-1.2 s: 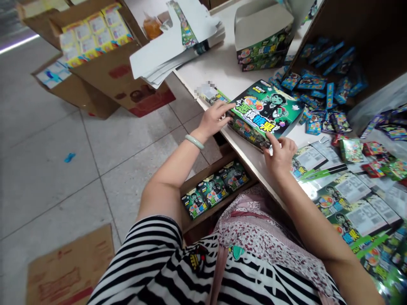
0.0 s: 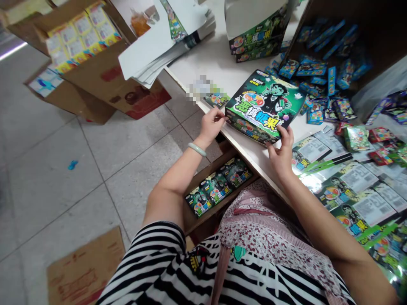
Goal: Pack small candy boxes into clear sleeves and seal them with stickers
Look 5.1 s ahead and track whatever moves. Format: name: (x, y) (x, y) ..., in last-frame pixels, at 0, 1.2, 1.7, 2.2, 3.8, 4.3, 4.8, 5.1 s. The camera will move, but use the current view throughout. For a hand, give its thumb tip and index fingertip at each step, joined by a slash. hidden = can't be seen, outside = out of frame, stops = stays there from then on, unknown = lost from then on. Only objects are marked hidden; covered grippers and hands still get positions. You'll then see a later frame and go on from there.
filled green cartoon display box: (265, 106) (264, 105) (267, 106) (267, 105) hidden hidden (305, 116) (293, 107)
left hand: (224, 119)/(222, 119) (225, 121)/(224, 119) (234, 112)/(230, 95) (239, 117)/(227, 96) unknown
right hand: (268, 145)/(275, 126) (268, 144)/(273, 125) (267, 144)/(271, 125) (270, 144)/(280, 122) outside outside outside (377, 153)/(369, 114)

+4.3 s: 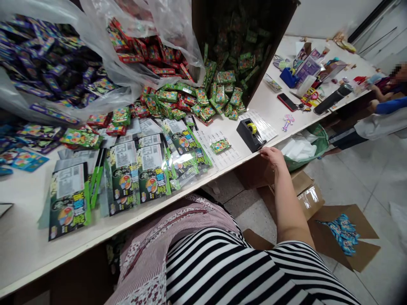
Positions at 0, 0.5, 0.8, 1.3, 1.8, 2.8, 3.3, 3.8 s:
right hand: (260, 147)/(264, 150) (174, 173)/(176, 172) unknown

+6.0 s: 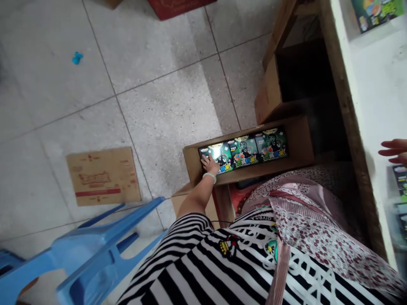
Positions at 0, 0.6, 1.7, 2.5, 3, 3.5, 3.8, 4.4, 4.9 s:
left hand: (219, 162)/(212, 156) (255, 156)/(253, 154) outside (394, 155)/(399, 153) outside outside outside (400, 198)/outside outside

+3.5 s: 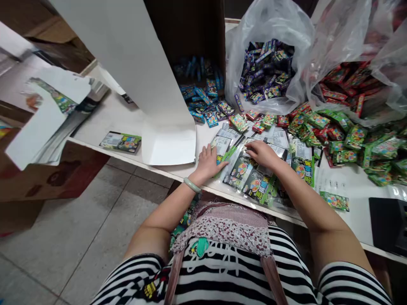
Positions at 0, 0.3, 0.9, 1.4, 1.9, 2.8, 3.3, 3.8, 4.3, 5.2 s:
clear sleeve with green and black print: (224, 149) (225, 159) (224, 154) (226, 160) (226, 160) (232, 177) (234, 195) (230, 202) (223, 205) (219, 208)
left hand: (227, 163)/(216, 148) (232, 171)/(220, 151) (231, 168)/(216, 144) (218, 152)/(218, 145) (220, 153)/(222, 148) (226, 163)/(224, 148) (230, 183)/(229, 162) (222, 174)/(222, 175) (219, 185)/(215, 182) (213, 180)/(215, 183)
right hand: (247, 151)/(244, 146) (226, 152)/(228, 141) (222, 148)/(227, 138) (231, 142)/(234, 143) (234, 145)/(234, 144) (238, 186)/(237, 177) (249, 181)/(249, 166) (243, 176)/(246, 179) (233, 184)/(239, 184) (229, 183)/(231, 186)

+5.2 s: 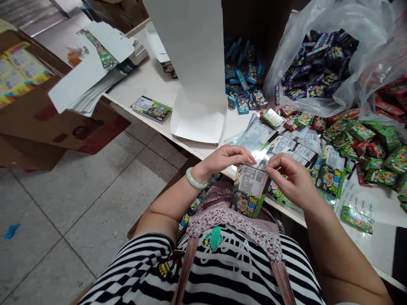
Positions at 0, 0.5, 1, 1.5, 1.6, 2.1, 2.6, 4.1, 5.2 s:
clear sleeve with green and black print: (249, 191) (252, 192) (260, 184) (264, 188) (263, 187) (262, 187) (262, 187) (265, 194) (262, 155)
left hand: (252, 161)/(250, 165) (256, 168)/(256, 166) (260, 154)/(257, 151) (264, 161)/(263, 157) (263, 161)/(262, 157) (260, 160)/(260, 157) (262, 160)/(261, 158) (277, 179)/(274, 165) (251, 153)/(241, 141)
right hand: (265, 168)/(267, 172) (272, 176)/(271, 173) (301, 180)/(301, 164) (350, 185)/(348, 182) (350, 187)/(348, 184) (351, 185)/(351, 178) (347, 187)/(346, 184) (264, 169)/(267, 167) (380, 176)/(373, 175)

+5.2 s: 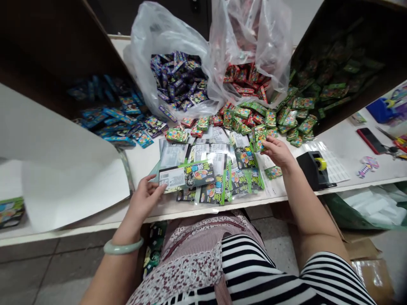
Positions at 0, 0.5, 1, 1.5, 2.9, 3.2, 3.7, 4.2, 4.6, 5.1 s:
clear sleeve with green and black print: (187, 176) (179, 184) (192, 177) (192, 180) (191, 182) (189, 180) (184, 175) (194, 186) (189, 179) (183, 180)
small green candy box: (261, 138) (207, 179) (223, 159) (217, 177) (210, 171) (214, 172) (213, 175) (214, 179) hidden hidden
left hand: (170, 184)/(157, 177) (200, 187)/(201, 178) (200, 190)/(188, 158) (189, 197)/(185, 164) (194, 204)/(187, 168) (194, 200)/(184, 166) (191, 194)/(177, 163) (196, 206)/(191, 169) (196, 196)/(185, 165) (187, 194)/(174, 164)
right hand: (260, 142)/(261, 141) (205, 178)/(201, 172) (222, 175)/(220, 149) (224, 187)/(207, 171) (219, 182)/(203, 163) (221, 183)/(206, 163) (219, 187)/(209, 164) (221, 187)/(202, 172) (206, 182)/(195, 167) (253, 125)/(255, 115)

